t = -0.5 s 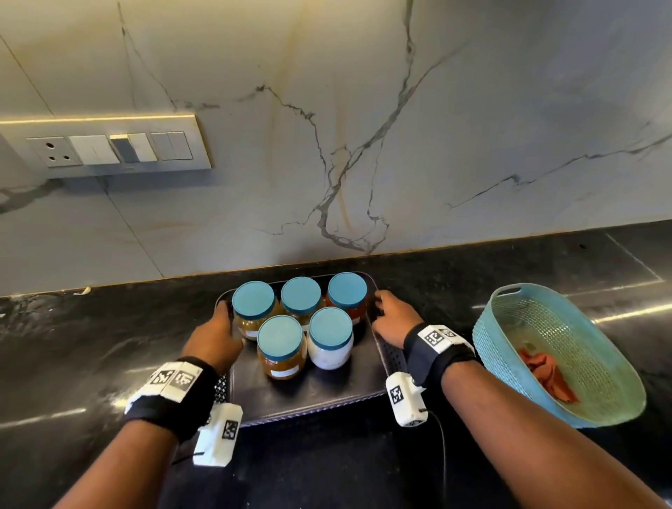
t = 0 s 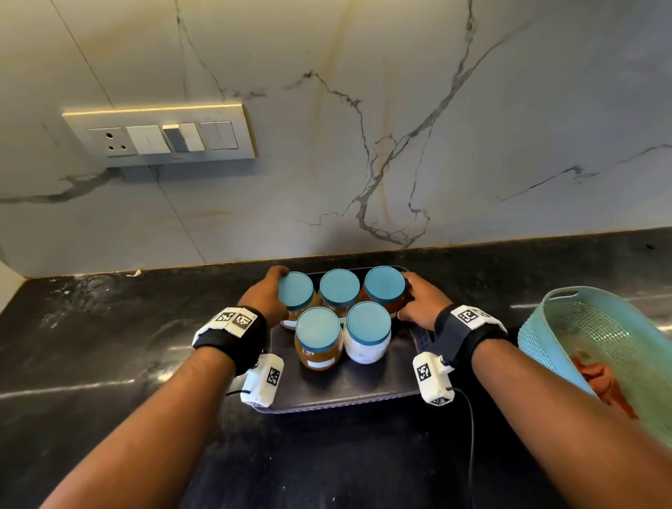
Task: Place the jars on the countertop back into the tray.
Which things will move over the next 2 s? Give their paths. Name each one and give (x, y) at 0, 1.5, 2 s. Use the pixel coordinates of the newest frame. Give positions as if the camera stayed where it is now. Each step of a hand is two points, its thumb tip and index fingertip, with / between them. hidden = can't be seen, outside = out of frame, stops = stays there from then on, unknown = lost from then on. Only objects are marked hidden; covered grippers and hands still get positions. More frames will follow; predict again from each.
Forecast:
dark plastic tray with blue-lidded jars: (342, 341) (349, 308) (347, 295)
left hand: (287, 314)/(284, 271) (263, 339)/(265, 328) (266, 320)/(266, 310)
right hand: (398, 317)/(393, 277) (438, 317)/(440, 318) (433, 301)/(435, 299)

